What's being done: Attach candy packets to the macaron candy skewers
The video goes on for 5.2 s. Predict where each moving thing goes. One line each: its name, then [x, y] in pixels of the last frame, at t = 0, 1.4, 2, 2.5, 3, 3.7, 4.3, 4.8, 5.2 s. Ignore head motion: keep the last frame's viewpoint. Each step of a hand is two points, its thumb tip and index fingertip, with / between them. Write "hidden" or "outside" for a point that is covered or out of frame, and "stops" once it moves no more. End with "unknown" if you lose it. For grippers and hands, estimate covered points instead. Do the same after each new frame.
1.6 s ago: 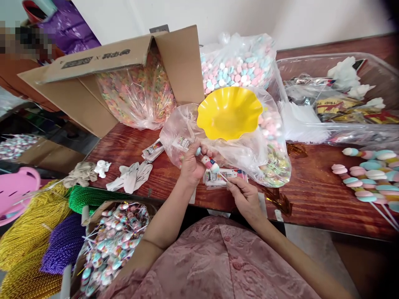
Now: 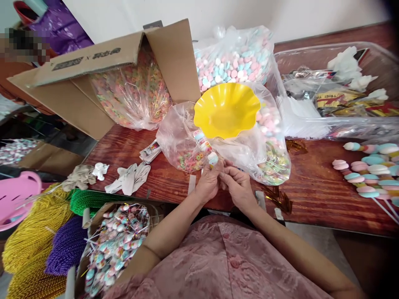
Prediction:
pastel macaron candy skewer: [208, 151] [216, 169] [227, 167] [226, 197] hidden hidden [241, 196] [235, 198] [246, 193]
clear printed candy packet: [206, 147] [214, 172] [227, 171] [223, 200] hidden hidden [238, 198] [231, 201] [241, 198]
gold twist tie: hidden hidden hidden hidden hidden hidden hidden [302, 144] [275, 175]
left hand: [221, 161]/[225, 167] [219, 158]/[216, 164] [232, 169]/[233, 176] [241, 183]/[235, 193] [249, 199]/[245, 206] [253, 203]/[250, 209] [255, 193]/[248, 195] [250, 193]/[242, 194] [259, 187]/[256, 190]
right hand: [220, 173]/[222, 182] [236, 159]/[236, 145] [234, 168]/[230, 169] [244, 184]/[230, 178] [252, 196]/[253, 201] [256, 201]/[254, 205] [292, 145]/[290, 146] [306, 143]/[301, 145] [282, 180]/[272, 172]

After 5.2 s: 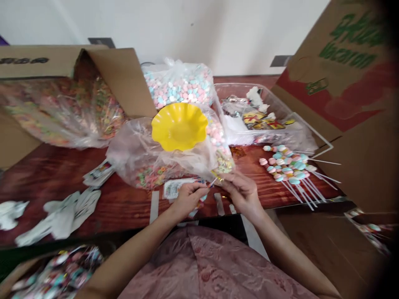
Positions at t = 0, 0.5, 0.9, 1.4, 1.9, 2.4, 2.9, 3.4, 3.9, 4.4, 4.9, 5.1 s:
pastel macaron candy skewer: [202, 199] [191, 203] [194, 197] [185, 219] [184, 234] [189, 197] [174, 216] [130, 254] hidden hidden hidden hidden
clear printed candy packet: [199, 204] [187, 209] [193, 200] [181, 221] [179, 233] [189, 200] [175, 222] hidden hidden hidden hidden hidden
gold twist tie: [219, 179] [192, 187] [195, 187] [200, 205] [200, 239] [186, 188] [170, 192] [131, 260] hidden hidden hidden hidden
left hand: [210, 191]/[210, 194] [199, 192]/[200, 195] [199, 190]/[198, 197] [201, 215]/[197, 217] [195, 246]/[196, 239] [196, 227]/[194, 227] [171, 196]/[183, 191] [119, 263]/[124, 261] [137, 232]/[142, 233] [186, 193]/[188, 195] [189, 191]/[188, 193] [189, 187]/[189, 190]
right hand: [224, 181]/[217, 176] [202, 192]/[193, 187] [200, 195]/[201, 191] [209, 212]/[201, 215] [201, 231]/[203, 233] [190, 192]/[191, 200] [175, 191]/[170, 194] [154, 240]/[154, 241] [200, 201]/[196, 201] [268, 186]/[263, 186] [292, 189]/[290, 188] [288, 187]/[289, 186]

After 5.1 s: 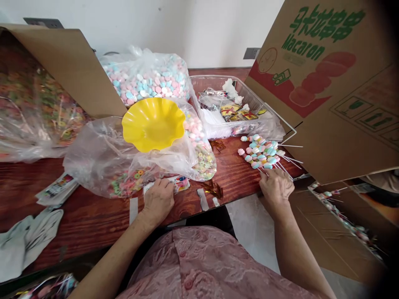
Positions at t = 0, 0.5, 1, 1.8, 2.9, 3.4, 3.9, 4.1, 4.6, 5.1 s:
pastel macaron candy skewer: [249, 159] [245, 159] [253, 165] [242, 161] [191, 183] [199, 181] [189, 186] [187, 186] [183, 188] [172, 193]
left hand: [171, 188]/[172, 190] [165, 191]/[168, 192] [164, 188]/[167, 190] [166, 186]/[167, 189] [169, 189]/[170, 190] [168, 188]/[168, 192] [170, 192]/[172, 194] [169, 192]/[171, 193] [170, 195]/[172, 190] [177, 199]/[170, 195]
right hand: [264, 173]/[265, 172] [261, 170]/[260, 169] [270, 158]/[264, 161] [264, 168]/[257, 164] [215, 184]/[209, 184] [223, 187]/[217, 185] [215, 184]/[209, 185] [214, 185]/[205, 185] [210, 187]/[201, 188] [199, 190]/[190, 191]

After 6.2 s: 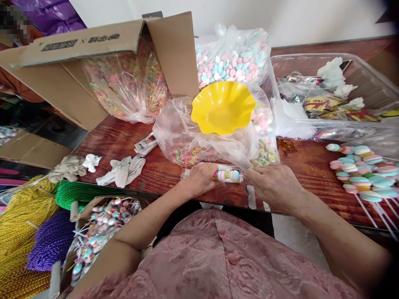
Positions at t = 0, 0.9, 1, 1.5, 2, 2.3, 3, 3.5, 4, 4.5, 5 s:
pastel macaron candy skewer: [221, 175] [219, 177] [221, 176] [220, 177] [221, 187] [222, 192] [211, 176] [203, 151] [209, 151] [207, 148] [200, 150]
clear printed candy packet: [217, 174] [212, 176] [211, 176] [211, 177] [211, 189] [209, 196] [207, 174] [190, 134] [189, 133] [195, 134] [194, 145]
right hand: [254, 177]/[252, 182] [252, 180]/[242, 180] [255, 179]/[245, 178] [253, 180]/[243, 180] [251, 181]/[243, 182] [251, 183]/[242, 184] [226, 186]/[225, 193] [221, 171]/[218, 176] [227, 163]/[223, 165] [220, 164]/[218, 171] [212, 162]/[216, 174]

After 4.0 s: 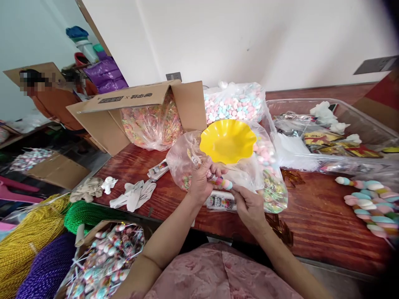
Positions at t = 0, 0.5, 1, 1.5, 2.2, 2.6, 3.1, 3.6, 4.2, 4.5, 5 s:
pastel macaron candy skewer: [216, 179] [214, 177] [208, 178] [205, 177] [212, 168] [232, 210] [246, 211] [234, 205] [242, 210] [242, 210] [246, 192]
clear printed candy packet: [199, 164] [204, 165] [203, 173] [201, 172] [211, 165] [232, 209] [265, 215] [234, 205] [243, 210] [244, 209] [247, 190]
left hand: [211, 154]/[207, 172] [226, 177]/[223, 177] [214, 167]/[212, 180] [217, 170]/[211, 182] [228, 178]/[227, 190] [248, 231]/[227, 229] [230, 217]/[228, 219] [234, 213]/[229, 217] [231, 215]/[232, 221] [227, 214]/[225, 221] [238, 206]/[233, 213]
right hand: [233, 192]/[230, 194] [226, 193]/[225, 200] [219, 191]/[223, 203] [219, 199]/[224, 209] [225, 197]/[221, 201] [234, 206]/[227, 211] [243, 224]/[247, 225] [241, 209]/[231, 205] [241, 213]/[245, 215] [263, 196]/[257, 193] [302, 189]/[299, 191]

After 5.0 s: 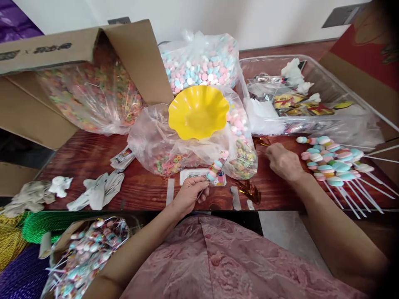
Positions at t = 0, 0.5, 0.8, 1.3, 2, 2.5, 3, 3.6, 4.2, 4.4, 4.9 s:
pastel macaron candy skewer: [217, 167] [212, 153] [192, 154] [205, 168] [210, 164] [209, 168] [233, 201] [230, 247] [200, 179] [191, 187] [173, 202]
clear printed candy packet: [218, 164] [212, 150] [193, 150] [207, 166] [211, 161] [212, 166] [238, 203] [235, 252] [200, 179] [191, 186] [172, 201]
gold twist tie: [264, 145] [211, 174] [196, 180] [194, 174] [200, 176] [202, 180] [210, 187] [206, 220] hidden hidden hidden
left hand: [210, 182]/[206, 189] [212, 176]/[212, 178] [193, 175]/[195, 176] [197, 178]/[200, 186] [201, 181]/[201, 189] [200, 177]/[199, 187] [208, 200]/[206, 204] [206, 230]/[203, 225] [209, 173]/[216, 172] [206, 178]/[203, 146] [166, 193]/[174, 189]
right hand: [267, 153]/[265, 155] [211, 177]/[213, 182] [200, 184]/[200, 183] [204, 182]/[192, 175] [206, 180]/[194, 174] [206, 183]/[208, 181] [211, 197]/[218, 200] [217, 226]/[210, 226] [203, 169]/[200, 176] [193, 172]/[194, 180] [170, 206]/[178, 202]

